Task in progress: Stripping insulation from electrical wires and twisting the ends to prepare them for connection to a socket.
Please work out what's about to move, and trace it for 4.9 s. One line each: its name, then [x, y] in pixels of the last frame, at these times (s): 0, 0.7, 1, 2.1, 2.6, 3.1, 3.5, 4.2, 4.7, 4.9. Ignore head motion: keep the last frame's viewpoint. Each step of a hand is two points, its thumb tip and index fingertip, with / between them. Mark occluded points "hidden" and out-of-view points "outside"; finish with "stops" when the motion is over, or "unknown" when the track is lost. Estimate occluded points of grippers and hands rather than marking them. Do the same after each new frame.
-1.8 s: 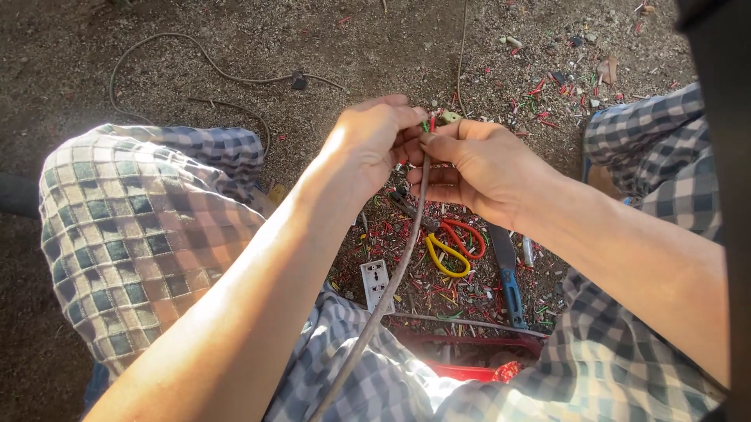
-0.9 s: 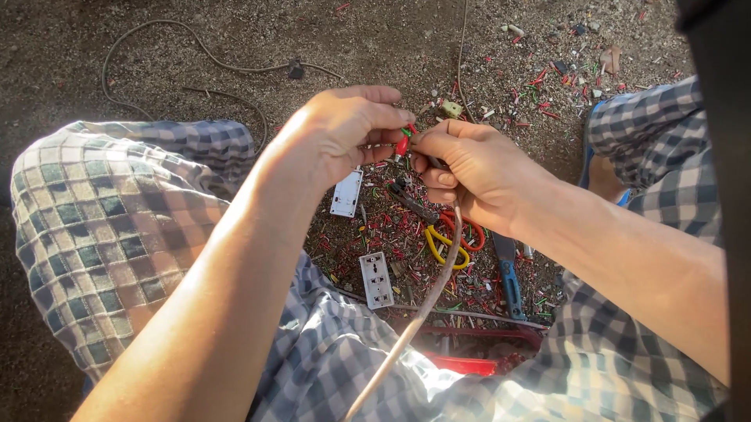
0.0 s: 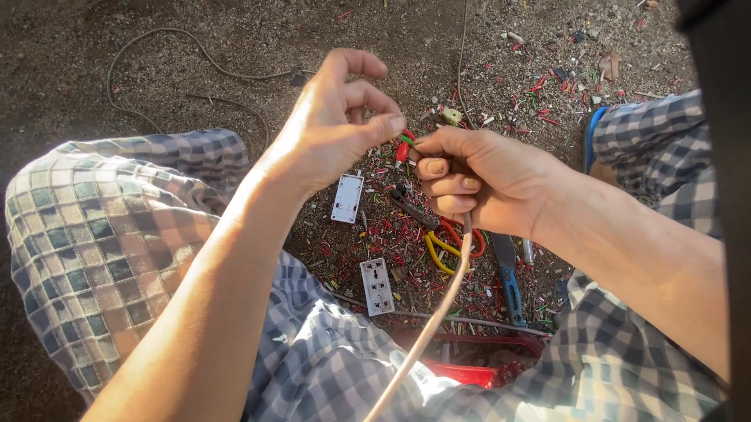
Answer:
grey cable with red and green wire ends: [456, 281] [415, 280] [409, 276] [386, 276] [400, 271] [440, 271] [435, 281] [442, 282] [449, 289] [454, 294]
left hand: [395, 128]/[379, 69] [426, 126]/[417, 136] [427, 134]/[429, 143] [420, 135]/[415, 139] [410, 121]/[423, 120] [411, 116]/[421, 103] [403, 120]/[400, 116] [370, 127]/[352, 121] [407, 141]/[408, 139] [400, 143]/[402, 131]
right hand: [424, 142]/[434, 151] [422, 146]/[426, 146] [437, 123]/[437, 129] [455, 136]/[446, 149] [422, 141]/[411, 150] [428, 125]/[419, 137] [428, 151]/[419, 154] [427, 158]/[421, 158] [413, 170]/[413, 170] [407, 172]/[409, 175]

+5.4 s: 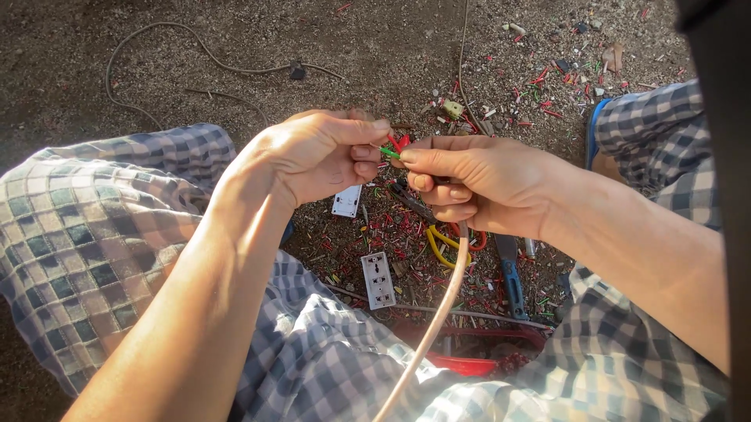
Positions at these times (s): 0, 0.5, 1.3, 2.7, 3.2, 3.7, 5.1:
grey cable with red and green wire ends: [453, 288] [461, 291] [458, 293] [470, 320] [471, 318] [472, 315] [451, 285]
left hand: [383, 124]/[371, 119] [333, 83]/[334, 86] [408, 148]/[397, 135] [397, 209]/[387, 183] [397, 206]/[388, 180] [402, 202]/[388, 178] [347, 120]/[337, 90]
right hand: [408, 153]/[402, 161] [412, 158]/[406, 165] [422, 177]/[422, 176] [423, 215]/[420, 218] [421, 213]/[420, 216] [425, 211]/[421, 216] [423, 160]/[427, 165]

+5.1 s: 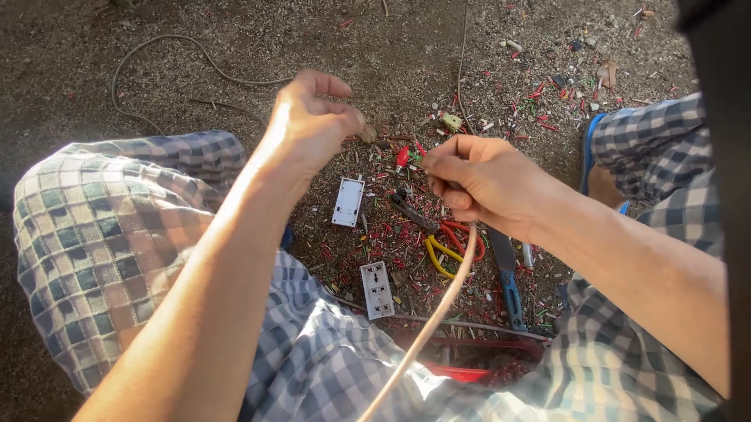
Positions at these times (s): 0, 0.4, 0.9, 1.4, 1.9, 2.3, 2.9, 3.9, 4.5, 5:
grey cable with red and green wire ends: [454, 288] [449, 284] [449, 284] [448, 283] [454, 261] [458, 284] [475, 290] [474, 235] [530, 254] [492, 255]
white socket base with terminals: [347, 202] [347, 202] [347, 202] [347, 202] [347, 202] [347, 202] [289, 155] [401, 118] [409, 90] [404, 49]
left hand: [353, 124]/[345, 94] [401, 129]/[390, 116] [408, 136]/[393, 115] [401, 130]/[383, 106] [311, 138]/[309, 134] [293, 200]/[286, 198] [298, 199]/[290, 183] [396, 100]/[393, 103] [390, 89]/[376, 65] [356, 11]/[373, 35]
right hand: [428, 165]/[432, 169] [432, 148]/[428, 150] [435, 145]/[429, 152] [433, 146]/[433, 154] [507, 109]/[516, 110] [459, 149]/[458, 155] [458, 147]/[457, 154] [585, 61]/[579, 63] [563, 63]/[549, 51] [504, 92]/[497, 69]

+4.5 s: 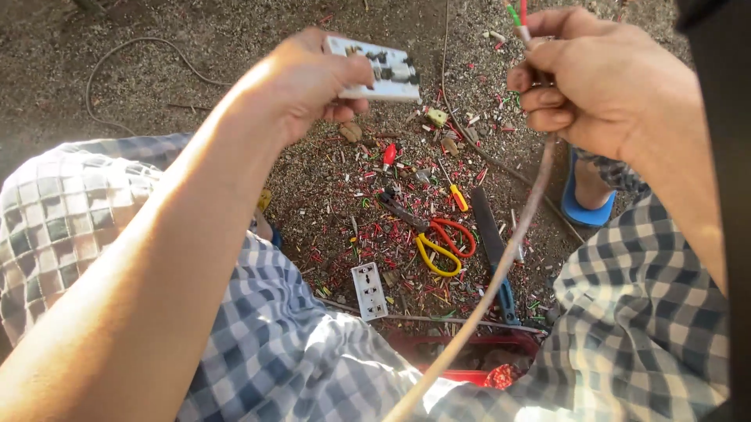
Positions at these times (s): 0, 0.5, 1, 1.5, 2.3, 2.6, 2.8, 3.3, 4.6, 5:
grey cable with red and green wire ends: [516, 239] [476, 242] [472, 248] [452, 253] [451, 257] [453, 258] [457, 258] [449, 257] stops
white socket base with terminals: [374, 69] [369, 32] [358, 69] [390, 80] [392, 85] [388, 82] [390, 78] [406, 92] [429, 94] [439, 82]
left hand: [364, 78]/[349, 55] outside/[341, 21] [327, 12]/[363, 39] [356, 36]/[392, 64] [360, 40]/[395, 67] [359, 33]/[392, 59] [359, 36]/[393, 53] [374, 58]/[415, 74] [392, 48]/[407, 64] [383, 63]/[409, 58]
right hand: [537, 42]/[522, 30] [478, 73]/[470, 50] [458, 88]/[446, 76] [447, 104]/[433, 91] [444, 104]/[433, 87] [446, 112]/[433, 91] [443, 108]/[425, 83] [444, 98]/[445, 100] [454, 58]/[435, 83] [464, 75]/[444, 93]

